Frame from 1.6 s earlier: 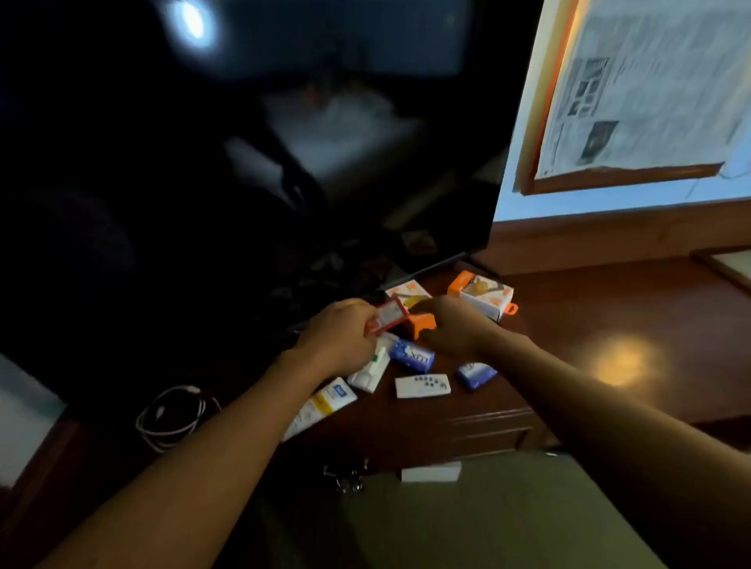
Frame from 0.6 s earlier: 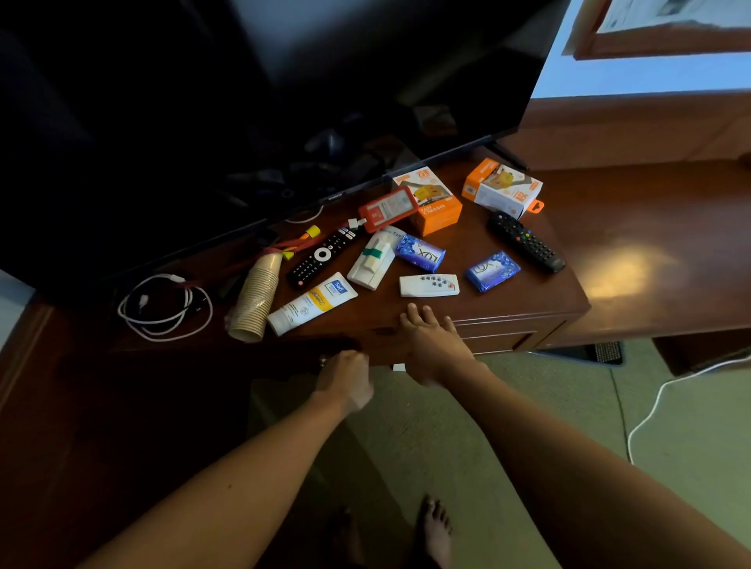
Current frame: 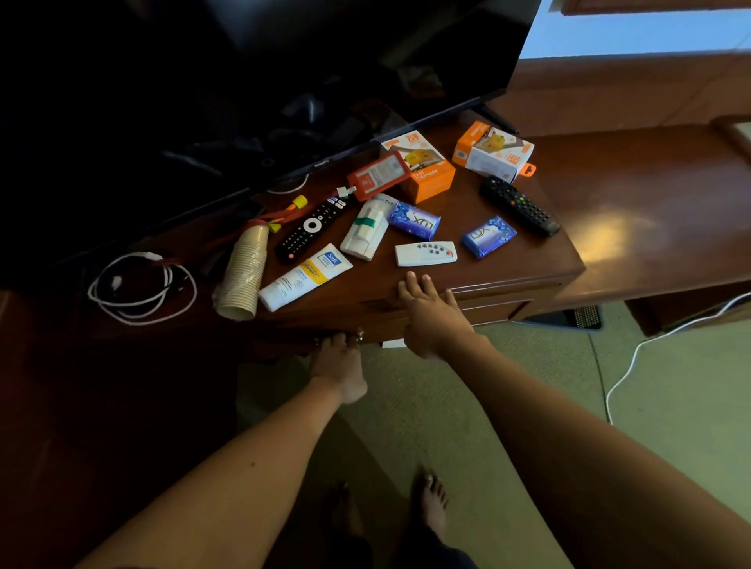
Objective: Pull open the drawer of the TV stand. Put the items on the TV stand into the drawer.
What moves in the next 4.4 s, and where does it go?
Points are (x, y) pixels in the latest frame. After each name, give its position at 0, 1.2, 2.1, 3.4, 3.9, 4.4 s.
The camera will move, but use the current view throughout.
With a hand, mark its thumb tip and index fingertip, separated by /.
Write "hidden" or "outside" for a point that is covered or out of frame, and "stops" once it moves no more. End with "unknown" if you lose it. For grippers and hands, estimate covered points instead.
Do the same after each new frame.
wooden drawer with white bottom: (334, 328) (334, 431) (339, 411) (384, 375) stops
left hand: (356, 377)/(353, 342) (383, 526)/(373, 478) (380, 556)/(374, 519) (467, 373)/(455, 339) (448, 267)/(442, 243) (464, 194)/(454, 170)
right hand: (413, 325)/(403, 277) (418, 341)/(405, 287) (417, 347)/(405, 292) (513, 353)/(499, 309) (514, 258)/(515, 235) (511, 180)/(507, 167)

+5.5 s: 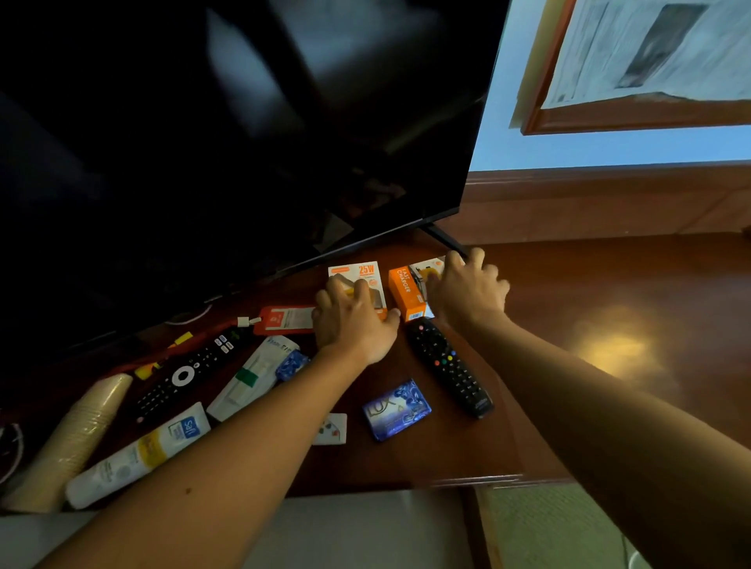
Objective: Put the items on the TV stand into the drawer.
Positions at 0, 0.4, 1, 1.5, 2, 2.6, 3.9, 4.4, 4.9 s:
orange and white charger box: (358, 290) (356, 290) (354, 285) (337, 327) outside outside outside outside outside
orange and white charger box: (420, 286) (425, 277) (421, 271) (432, 326) outside outside outside outside outside
left hand: (394, 308)/(360, 282) (390, 315)/(359, 288) (384, 316)/(356, 286) (374, 377)/(343, 333) outside outside outside outside (338, 481)/(328, 428)
right hand: (431, 276)/(452, 256) (420, 288)/(428, 249) (391, 273)/(438, 243) (395, 342)/(445, 307) outside/(437, 548) outside outside outside (412, 486)/(416, 437)

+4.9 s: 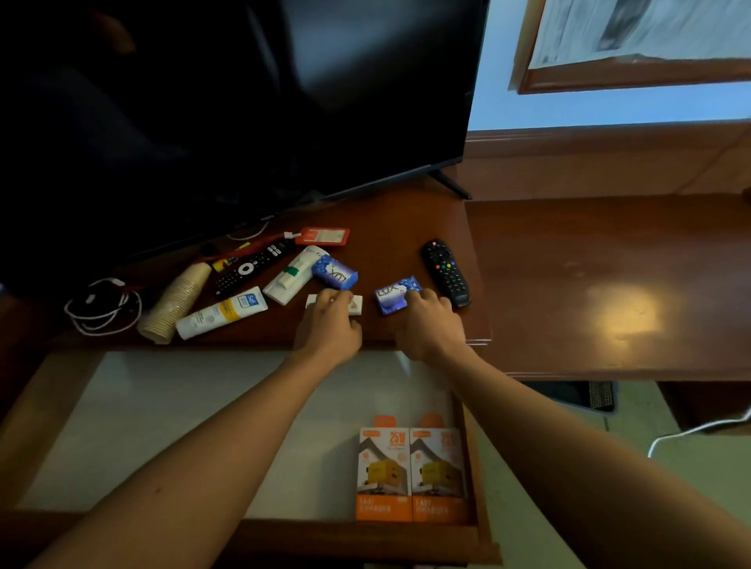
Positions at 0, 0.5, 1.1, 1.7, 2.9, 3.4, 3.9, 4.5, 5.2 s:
blue Lux soap bar: (334, 272) (345, 278) (353, 264) (331, 386) (289, 465) (308, 485) stops
blue Lux soap bar: (398, 294) (389, 297) (387, 283) (369, 389) hidden (333, 493) (335, 491) (336, 489) (339, 486)
left hand: (353, 320)/(347, 291) (326, 285)/(354, 254) (349, 276)/(355, 241) (341, 403)/(325, 370) (286, 463)/(286, 434) (300, 489)/(309, 460) (305, 489)/(310, 467) (302, 479)/(312, 436) (343, 311)/(353, 275)
right hand: (404, 325)/(410, 300) (399, 312)/(384, 277) (383, 299)/(396, 270) (357, 406)/(380, 386) (311, 461)/(339, 440) (336, 467)/(343, 447) (334, 472)/(343, 459) (343, 471)/(345, 439) (432, 297)/(437, 276)

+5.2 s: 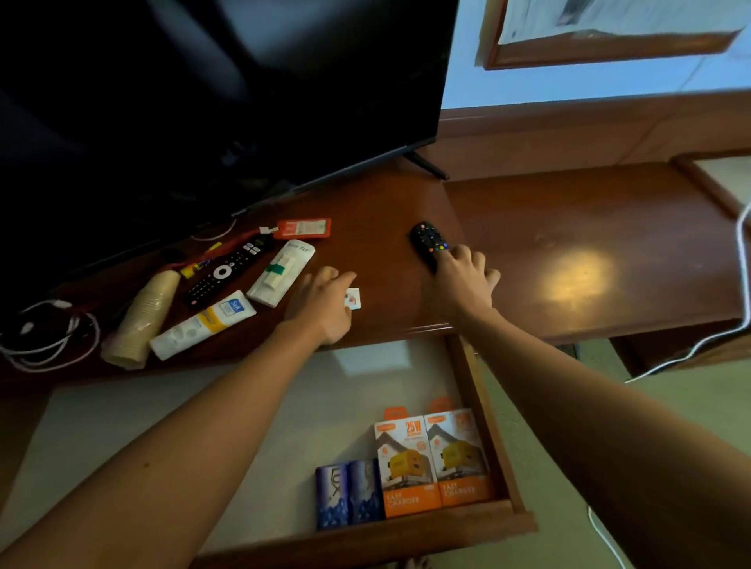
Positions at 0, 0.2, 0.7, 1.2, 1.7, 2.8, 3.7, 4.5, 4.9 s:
small white remote: (350, 298) (349, 300) (348, 303) (358, 327) (356, 405) (353, 436) (356, 446) (331, 450) (331, 450)
black remote with colored buttons: (435, 250) (437, 251) (432, 261) (414, 309) (403, 385) (408, 386) (403, 395) (359, 414) (359, 414)
white and yellow tube: (204, 324) (204, 324) (204, 324) (204, 324) (204, 324) (204, 324) (204, 324) (225, 314) (230, 317)
left hand: (347, 307)/(351, 268) (342, 313)/(347, 273) (339, 314)/(342, 283) (361, 343)/(347, 316) (361, 422)/(348, 386) (345, 449)/(357, 415) (346, 440)/(355, 414) (223, 343)/(217, 301) (218, 343)/(223, 303)
right hand: (437, 282)/(438, 260) (432, 285)/(444, 257) (439, 276)/(448, 263) (406, 337)/(430, 314) (403, 422)/(418, 382) (424, 386)/(415, 376) (410, 399)/(404, 374) (272, 304)/(276, 273) (247, 292)/(264, 276)

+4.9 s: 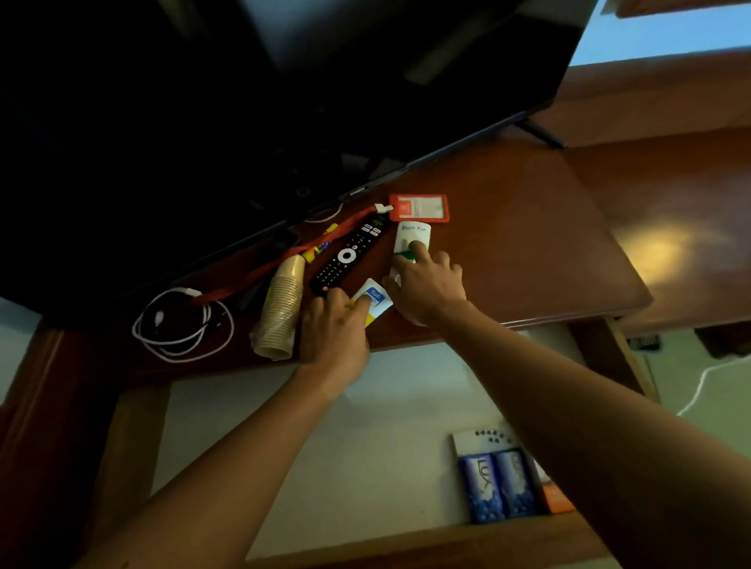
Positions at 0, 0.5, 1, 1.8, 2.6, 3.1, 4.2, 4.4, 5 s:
white and yellow tube: (365, 306) (365, 311) (401, 407) (382, 459) (403, 479) (411, 478) (390, 485) stops
white remote with green tape: (410, 250) (402, 256) (451, 371) (421, 454) (438, 477) stops
stack of paper cups: (279, 307) (279, 307) (279, 307) (279, 307) (279, 307) (279, 307) (285, 288) (288, 287) (292, 288)
slim black remote with white ring: (347, 256) (347, 256) (347, 256) (347, 256) (347, 256) (347, 256) (347, 256) (349, 253) (370, 265)
left hand: (361, 334)/(363, 291) (363, 333)/(362, 293) (403, 441)/(389, 392) (399, 483)/(372, 426) (412, 492)/(396, 437) (423, 498)/(395, 436) (295, 314)/(280, 272) (299, 313)/(272, 280) (301, 312)/(278, 285)
right hand: (386, 279)/(396, 261) (400, 282)/(414, 240) (440, 409)/(466, 364) (405, 482)/(420, 405) (423, 483)/(435, 424) (437, 491)/(439, 430) (344, 298)/(353, 272) (318, 283)/(320, 248) (357, 305)/(356, 285)

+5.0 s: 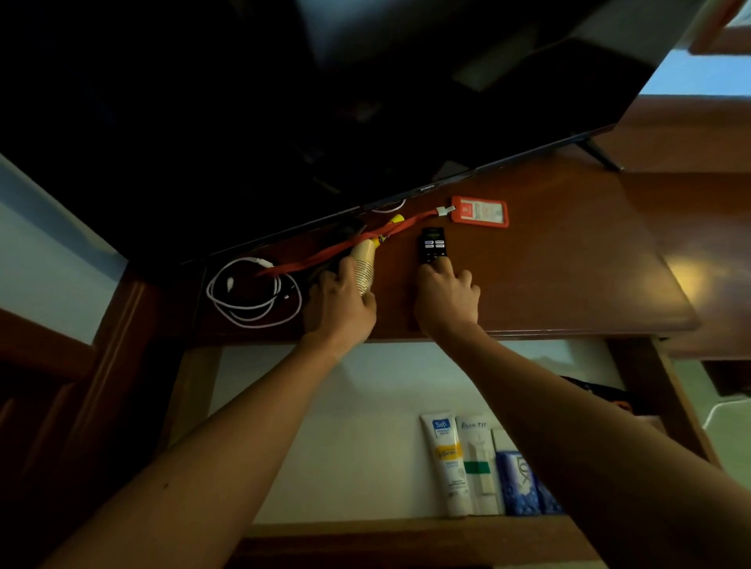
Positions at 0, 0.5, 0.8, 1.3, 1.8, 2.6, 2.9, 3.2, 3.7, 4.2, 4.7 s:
stack of paper cups: (360, 271) (366, 293) (383, 344) (382, 433) (368, 446) (377, 449) (383, 450) (394, 451) (389, 475) stops
slim black remote with white ring: (433, 258) (433, 295) (441, 348) (437, 422) (419, 440) (409, 434) (409, 432) (413, 434) (417, 492) (417, 492) hidden
left hand: (371, 295)/(351, 266) (377, 320)/(358, 293) (395, 375)/(375, 342) (396, 457)/(374, 424) (384, 466)/(356, 431) (384, 466)/(374, 445) (386, 466)/(381, 446) (393, 468)/(391, 450) (378, 449)/(371, 436) (265, 294)/(263, 274) (260, 274)/(264, 263)
right hand: (422, 294)/(421, 275) (432, 329)/(448, 287) (443, 393)/(456, 345) (430, 472)/(450, 413) (416, 471)/(424, 460) (412, 459)/(417, 442) (411, 464)/(420, 442) (418, 458)/(418, 450) (404, 427)/(403, 421) (345, 374)/(346, 365) (291, 334)/(289, 318)

